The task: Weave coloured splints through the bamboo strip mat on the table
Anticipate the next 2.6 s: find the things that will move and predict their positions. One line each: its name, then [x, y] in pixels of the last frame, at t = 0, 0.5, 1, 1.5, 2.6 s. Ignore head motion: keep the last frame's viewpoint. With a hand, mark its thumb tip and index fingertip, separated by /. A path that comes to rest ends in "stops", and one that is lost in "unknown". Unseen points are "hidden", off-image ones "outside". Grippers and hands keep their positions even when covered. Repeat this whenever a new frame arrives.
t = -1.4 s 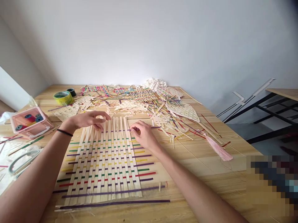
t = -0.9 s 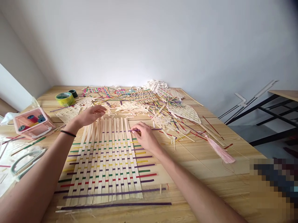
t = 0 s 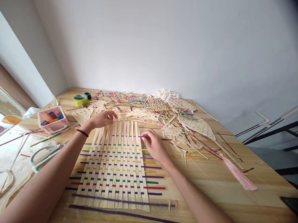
left hand: [115, 122]/[117, 120] [115, 120]/[118, 119] [118, 123]/[118, 120] [119, 128]/[119, 124] [120, 126]/[119, 124]

